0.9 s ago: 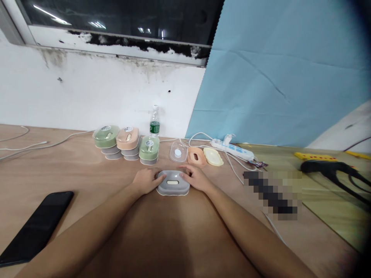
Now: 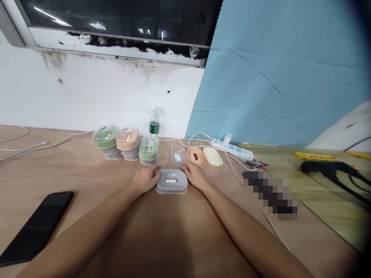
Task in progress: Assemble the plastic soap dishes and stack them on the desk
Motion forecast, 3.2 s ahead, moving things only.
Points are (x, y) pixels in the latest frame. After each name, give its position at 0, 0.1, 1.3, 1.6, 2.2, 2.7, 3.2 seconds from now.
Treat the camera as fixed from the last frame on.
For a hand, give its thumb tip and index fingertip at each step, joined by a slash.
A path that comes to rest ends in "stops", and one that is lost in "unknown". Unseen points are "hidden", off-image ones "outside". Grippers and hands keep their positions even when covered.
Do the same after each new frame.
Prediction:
clear soap dish lid with sticker: (178, 156) (178, 158) (173, 172) (171, 174) (170, 177) stops
left hand: (159, 173)/(160, 167) (159, 173)/(160, 167) (161, 175)/(160, 158) (163, 175)/(161, 159) (162, 171)/(162, 168) (162, 171)/(159, 178) (162, 170)/(163, 173)
right hand: (182, 166)/(180, 167) (183, 167)/(183, 166) (187, 169)/(190, 178) stops

